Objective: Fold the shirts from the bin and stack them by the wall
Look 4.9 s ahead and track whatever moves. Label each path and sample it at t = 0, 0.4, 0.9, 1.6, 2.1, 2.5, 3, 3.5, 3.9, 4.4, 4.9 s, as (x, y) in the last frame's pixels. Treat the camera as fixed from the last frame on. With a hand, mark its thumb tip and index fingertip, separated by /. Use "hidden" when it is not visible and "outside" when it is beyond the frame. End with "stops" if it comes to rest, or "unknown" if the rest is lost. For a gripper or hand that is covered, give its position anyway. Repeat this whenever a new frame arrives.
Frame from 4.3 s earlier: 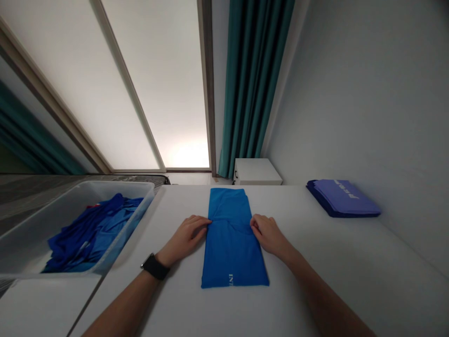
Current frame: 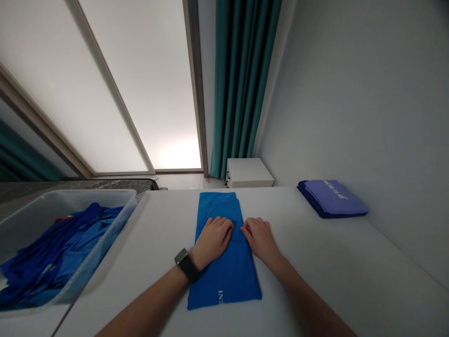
blue marathon T-shirt with white print: (223, 249) (223, 248) (215, 249) (219, 248) (219, 249) (220, 246) (221, 243) (222, 243) (221, 263) (225, 245) (224, 231)
left hand: (230, 230)/(232, 232) (221, 223)/(225, 224) (202, 265)/(213, 237) (219, 278)/(221, 245) (208, 271)/(215, 245) (214, 316)/(214, 308) (228, 310)/(226, 296) (227, 299)/(227, 293) (184, 261)/(201, 251) (200, 276)/(202, 261) (201, 244)/(199, 257)
right hand: (243, 226)/(245, 232) (246, 224)/(243, 228) (218, 268)/(214, 238) (224, 266)/(221, 238) (228, 279)/(222, 251) (237, 298)/(238, 299) (236, 290)/(236, 294) (236, 288)/(234, 289) (238, 308)/(233, 309) (237, 258)/(236, 255) (227, 211)/(228, 211)

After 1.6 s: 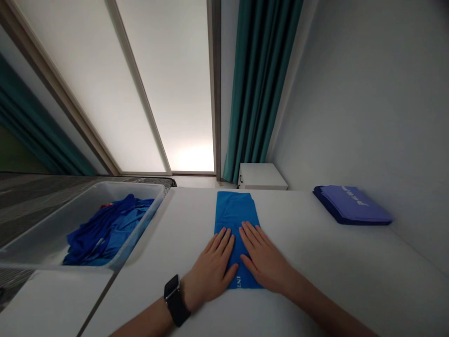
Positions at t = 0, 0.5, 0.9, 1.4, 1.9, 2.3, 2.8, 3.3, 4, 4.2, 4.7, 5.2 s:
blue marathon T-shirt with white print: (237, 239) (237, 238) (238, 236) (239, 235) (240, 234) (240, 250) (243, 235) (241, 225) (242, 240) stops
left hand: (237, 264)/(239, 235) (228, 256)/(234, 234) (234, 293)/(234, 286) (245, 292)/(244, 280) (245, 280)/(245, 276) (207, 245)/(221, 238) (220, 260)/(222, 249) (221, 233)/(218, 245) (216, 241)/(214, 245) (217, 217)/(219, 214) (223, 211)/(225, 217) (222, 209)/(223, 216)
right hand: (241, 255)/(238, 230) (245, 266)/(240, 241) (254, 283)/(255, 284) (253, 277)/(253, 279) (252, 274)/(251, 275) (255, 290)/(251, 289) (256, 244)/(255, 243) (243, 207)/(244, 208) (244, 212)/(245, 217) (244, 211)/(246, 217) (245, 208)/(247, 215) (252, 206)/(251, 209)

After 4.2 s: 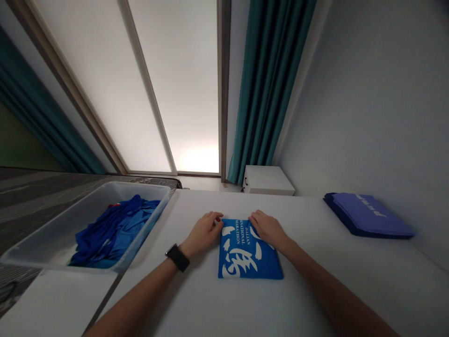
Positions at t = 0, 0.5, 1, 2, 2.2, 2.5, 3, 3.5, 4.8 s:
blue marathon T-shirt with white print: (247, 249) (247, 248) (248, 247) (248, 249) (247, 248) (246, 248) (248, 240) stops
left hand: (222, 223)/(224, 220) (229, 217)/(230, 223) (227, 215)/(228, 222) (225, 217)/(227, 221) (225, 217)/(227, 222) (225, 217)/(226, 223) (220, 253)/(221, 256) (221, 264)/(225, 259) (266, 279)/(262, 280)
right hand: (250, 217)/(252, 224) (251, 215)/(253, 222) (259, 213)/(258, 216) (237, 230)/(233, 218) (245, 232)/(240, 218) (263, 282)/(250, 243) (277, 224)/(265, 211) (268, 267)/(263, 262) (276, 271)/(273, 268)

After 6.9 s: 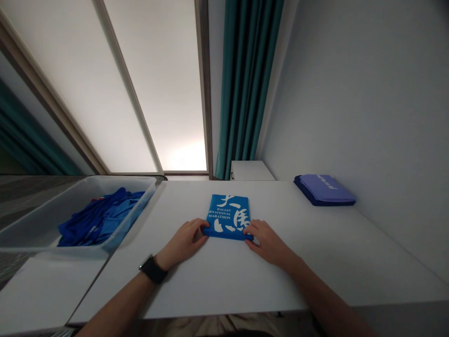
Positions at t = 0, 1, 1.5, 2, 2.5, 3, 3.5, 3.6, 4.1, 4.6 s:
left hand: (205, 236)/(209, 228) (204, 235)/(207, 235) (208, 219)/(212, 207) (221, 223)/(222, 208) (202, 212)/(205, 212) (216, 225)/(220, 209) (208, 219)/(213, 205) (204, 212)/(207, 200) (237, 219)/(238, 203) (249, 225)/(248, 210)
right hand: (249, 239)/(245, 237) (251, 239)/(248, 241) (249, 219)/(243, 210) (233, 226)/(233, 207) (243, 227)/(244, 202) (240, 232)/(239, 209) (245, 220)/(244, 203) (251, 209)/(250, 196) (259, 200)/(249, 193) (258, 202)/(251, 194)

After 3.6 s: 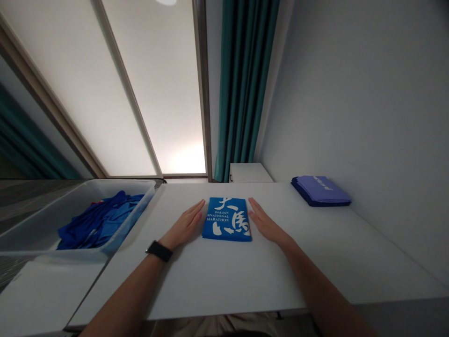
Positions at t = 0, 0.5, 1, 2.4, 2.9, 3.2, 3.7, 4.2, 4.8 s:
left hand: (202, 214)/(205, 202) (235, 221)/(237, 205) (247, 227)/(246, 211) (220, 209)/(222, 200) (200, 210)/(203, 201) (217, 226)/(219, 206) (217, 235)/(220, 211) (205, 214)/(209, 206) (208, 201)/(213, 201)
right hand: (249, 210)/(248, 198) (256, 201)/(247, 195) (256, 204)/(249, 196) (251, 199)/(244, 194) (238, 216)/(240, 205) (240, 214)/(241, 204) (244, 217)/(245, 207) stops

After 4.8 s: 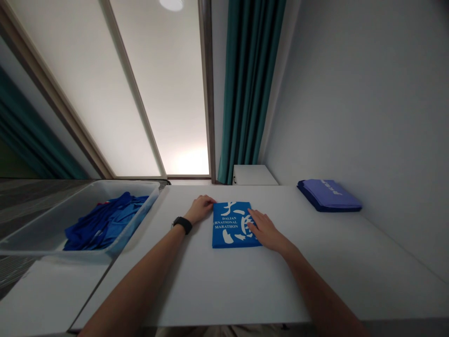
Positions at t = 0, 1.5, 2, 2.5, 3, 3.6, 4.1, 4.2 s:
left hand: (212, 204)/(216, 204) (218, 216)/(219, 204) (230, 230)/(235, 218) (241, 245)/(244, 242) (242, 247)/(244, 246) (245, 251)/(248, 248) stops
right hand: (247, 221)/(248, 210) (252, 221)/(250, 210) (260, 227)/(249, 225) (270, 258)/(252, 249) (267, 255)/(252, 244) stops

